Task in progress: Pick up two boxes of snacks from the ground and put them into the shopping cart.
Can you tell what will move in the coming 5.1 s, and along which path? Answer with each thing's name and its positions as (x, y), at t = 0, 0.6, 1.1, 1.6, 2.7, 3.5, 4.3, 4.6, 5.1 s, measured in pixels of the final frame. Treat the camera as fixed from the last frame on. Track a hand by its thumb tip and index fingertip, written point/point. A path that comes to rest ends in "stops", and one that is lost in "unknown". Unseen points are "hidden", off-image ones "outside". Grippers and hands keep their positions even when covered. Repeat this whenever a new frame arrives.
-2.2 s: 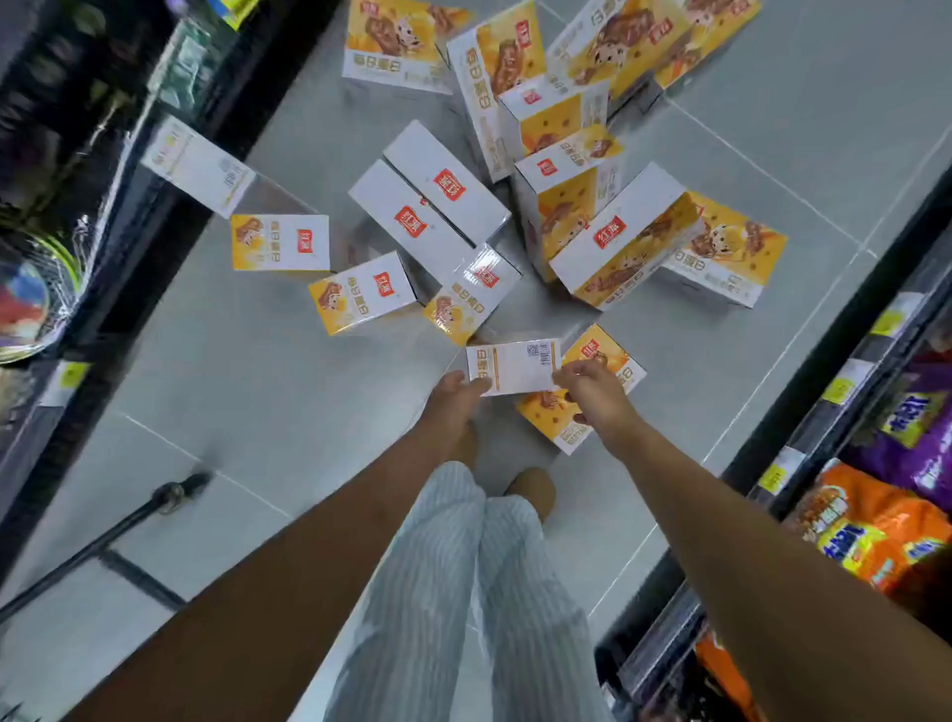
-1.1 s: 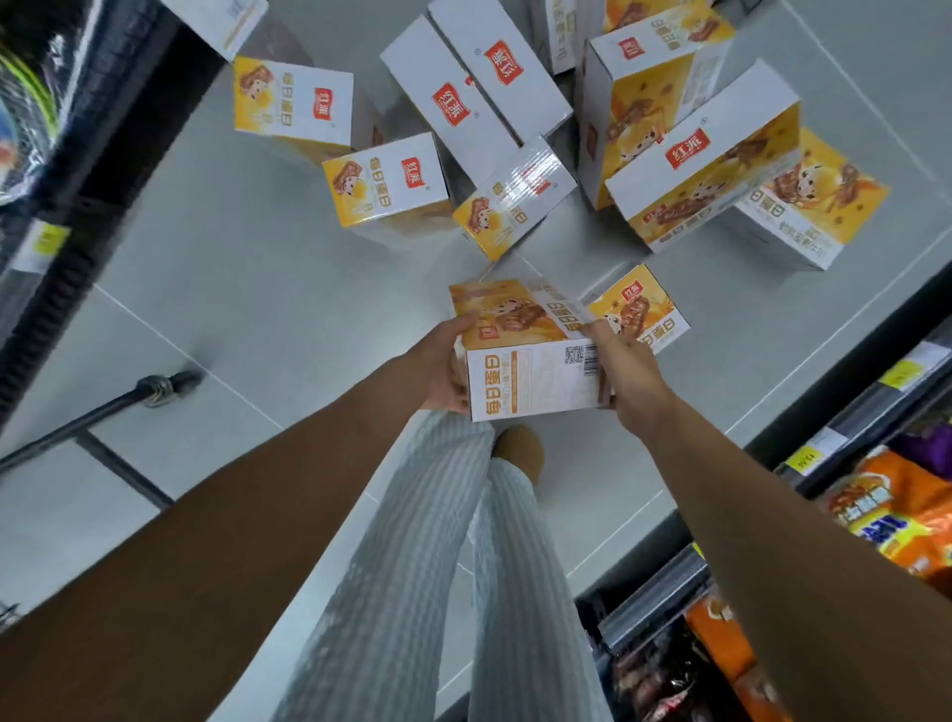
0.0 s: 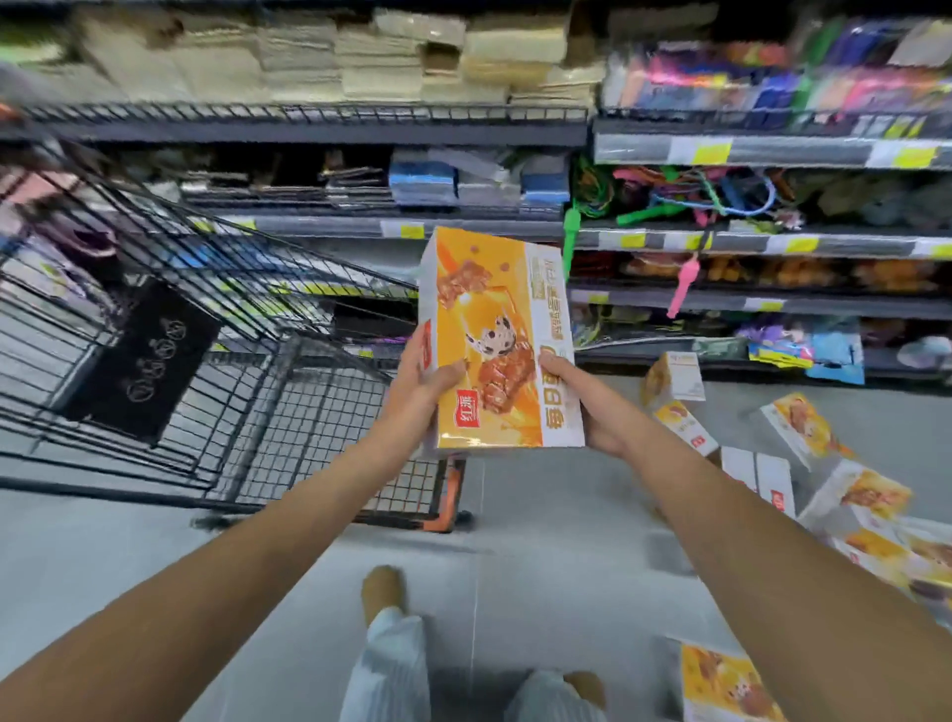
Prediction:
yellow and white snack box: (500, 342) (283, 379) (280, 369) (284, 376) (284, 376) hidden hidden hidden hidden
yellow and white snack box: (747, 555) (747, 555) (747, 555) (747, 555) (747, 555) (747, 555) (743, 553) (751, 571) (770, 599)
left hand: (462, 370)/(439, 326) (201, 363)/(224, 372) (221, 377)/(224, 391) (245, 361)/(262, 378) (697, 449)/(702, 449) (834, 533)/(816, 533) (735, 528)/(726, 551) (742, 542)/(730, 563) (759, 573)/(755, 593)
right hand: (537, 364)/(525, 379) (270, 344)/(276, 367) (259, 361)/(277, 383) (289, 368)/(283, 371) (728, 476)/(714, 481) (861, 577)/(845, 581) (756, 529)/(776, 564) (774, 568)/(785, 597) (811, 601)/(803, 631)

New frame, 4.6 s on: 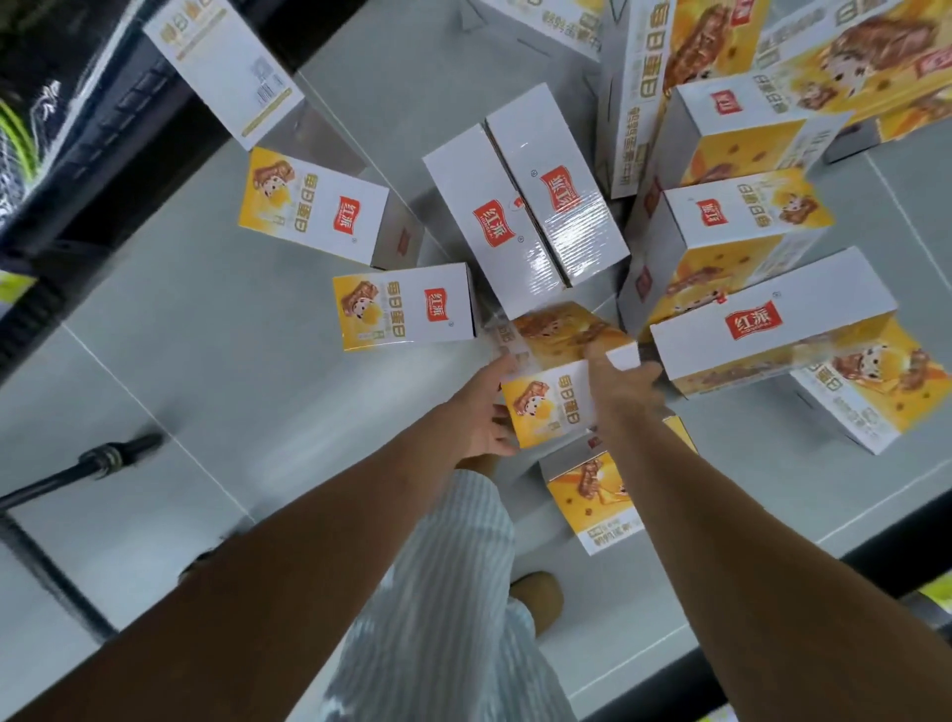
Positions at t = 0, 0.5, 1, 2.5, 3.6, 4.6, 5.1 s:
yellow and white snack box: (565, 380) (574, 502) outside outside outside outside outside
left hand: (523, 359)/(529, 394) (531, 495)/(544, 523) outside outside outside unknown
right hand: (596, 347)/(635, 368) (640, 495)/(659, 495) outside outside outside unknown

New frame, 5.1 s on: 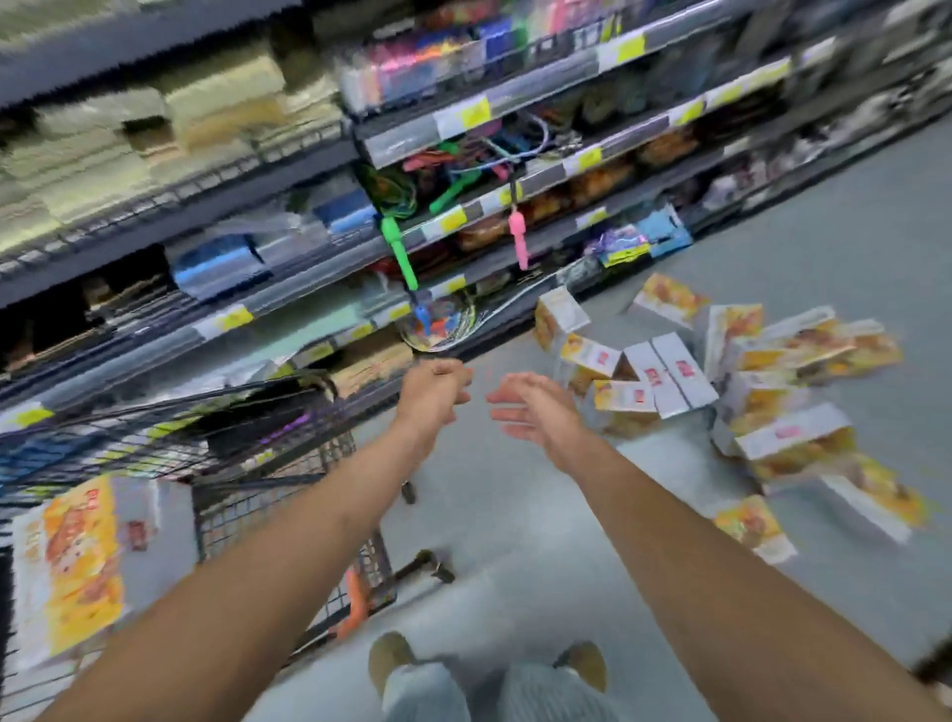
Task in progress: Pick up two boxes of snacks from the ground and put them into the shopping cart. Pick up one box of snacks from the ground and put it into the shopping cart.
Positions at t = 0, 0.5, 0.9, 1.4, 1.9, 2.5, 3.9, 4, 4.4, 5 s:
yellow and white snack box: (754, 529) (754, 529) (754, 529) (754, 529) (752, 539) (758, 540) (783, 308) (689, 310) (272, 444) (1, 593)
left hand: (471, 371)/(474, 372) (751, 411)/(754, 416) (868, 417)/(853, 423) (856, 497)/(827, 494) (753, 522)/(734, 513) (762, 523)/(750, 518) (806, 330)/(702, 284) (700, 338)/(598, 295) (208, 492)/(187, 470) outside
right hand: (502, 383)/(501, 385) (757, 416)/(756, 417) (878, 443)/(870, 442) (857, 536)/(861, 531) (757, 556)/(762, 570) (754, 553)/(757, 556) (833, 309)/(828, 300) (736, 300)/(717, 292) (281, 429)/(304, 416) outside/(43, 548)

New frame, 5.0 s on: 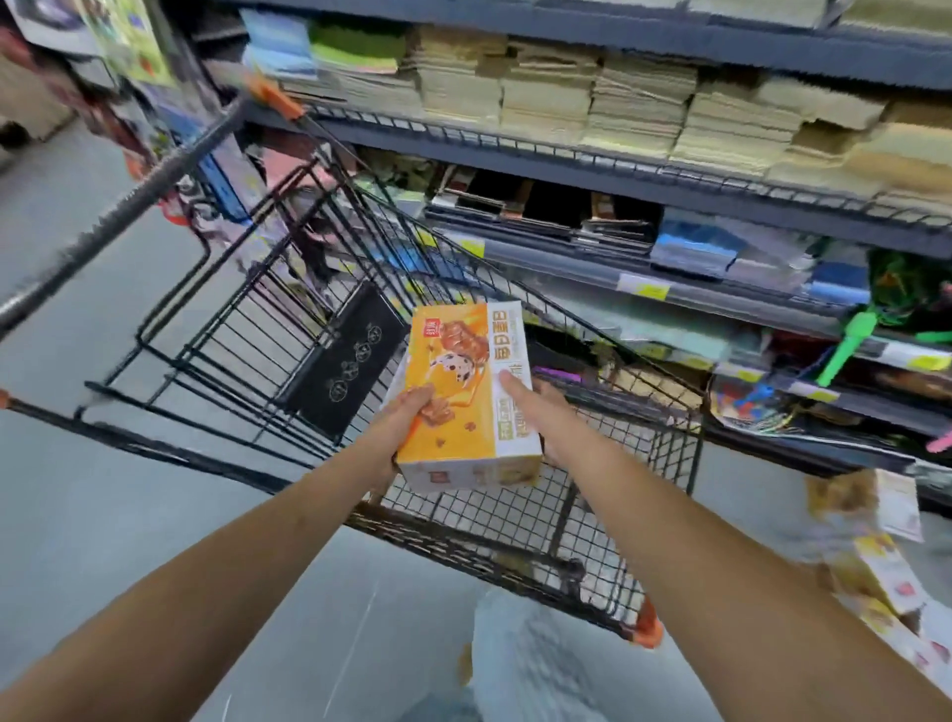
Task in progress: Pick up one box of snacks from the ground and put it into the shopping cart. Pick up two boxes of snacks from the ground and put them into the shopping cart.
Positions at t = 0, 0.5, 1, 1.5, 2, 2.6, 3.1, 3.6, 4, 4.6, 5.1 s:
yellow and white snack box: (469, 392) (445, 361) (431, 352) (412, 349) stops
snack box with starburst price tag: (900, 637) (900, 637) (900, 637) (900, 637) (900, 637) (900, 637) (900, 637) (900, 637) (900, 637) (894, 643) (911, 657)
left hand: (436, 387)/(442, 401) (423, 343)/(417, 356) (398, 333)/(395, 344) (455, 328)/(451, 318) (740, 557)/(749, 543) outside outside outside outside (908, 603)/(894, 618) (908, 616)/(904, 634)
right hand: (495, 372)/(507, 385) (465, 350)/(464, 373) (440, 353)/(447, 357) (477, 359)/(477, 360) (776, 627)/(773, 632) outside outside outside outside (940, 649)/(914, 666) (950, 660)/(939, 665)

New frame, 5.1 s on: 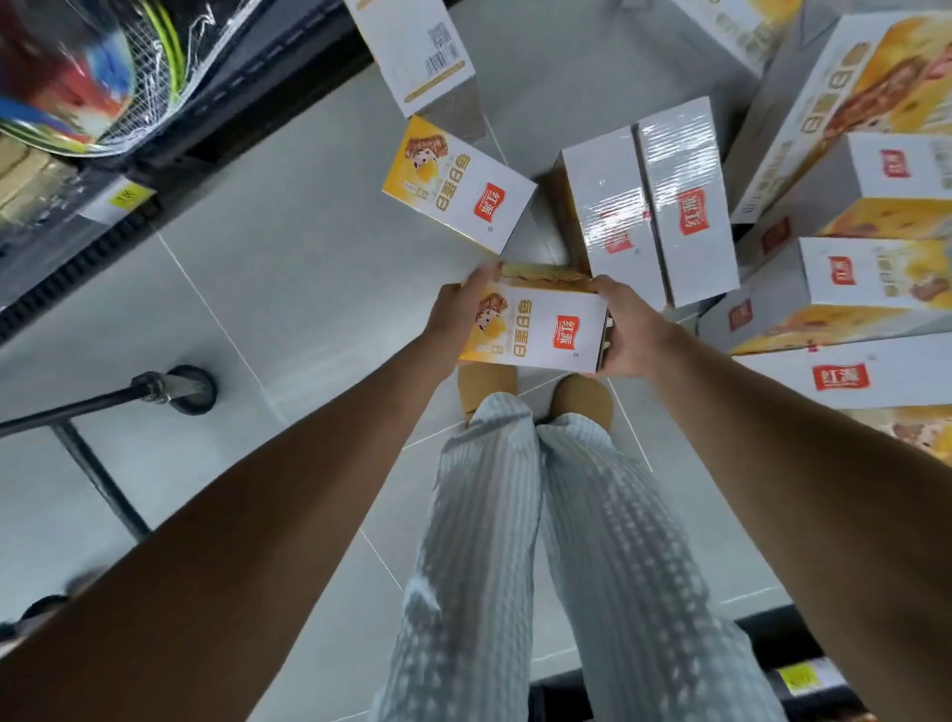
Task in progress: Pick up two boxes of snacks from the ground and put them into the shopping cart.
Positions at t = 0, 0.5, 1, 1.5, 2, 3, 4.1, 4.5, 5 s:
snack box with starburst price tag: (535, 320) (556, 429) outside hidden hidden outside outside outside outside
left hand: (491, 271)/(504, 301) (481, 408)/(495, 407) unknown
right hand: (574, 285)/(566, 303) (664, 450)/(607, 453) unknown

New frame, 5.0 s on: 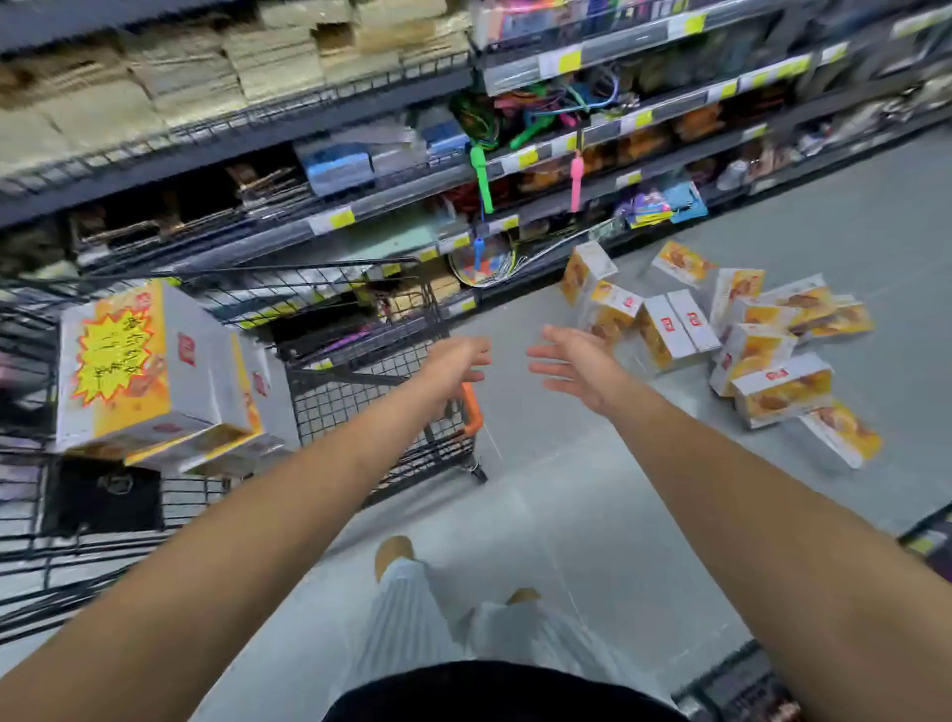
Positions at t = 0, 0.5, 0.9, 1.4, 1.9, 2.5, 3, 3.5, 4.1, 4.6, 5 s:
yellow and white snack box: (611, 308) (611, 308) (611, 308) (611, 308) (611, 308) (616, 309) (656, 285) (650, 272) (568, 306) (444, 345) (333, 360)
left hand: (487, 341)/(492, 346) (719, 293)/(715, 303) (727, 198)/(723, 210) (699, 175)/(697, 183) (660, 237)/(659, 243) (609, 285)/(607, 293) (638, 265)/(633, 284) (634, 253)/(624, 276) (559, 309)/(547, 308) (422, 373)/(406, 367) (296, 390)/(298, 388)
right hand: (541, 329)/(536, 336) (746, 300)/(730, 305) (762, 224)/(753, 229) (739, 200)/(738, 199) (675, 260)/(670, 258) (632, 301)/(626, 310) (676, 268)/(668, 278) (670, 256)/(653, 268) (588, 283)/(569, 302) (458, 306)/(456, 328) (343, 323)/(347, 341)

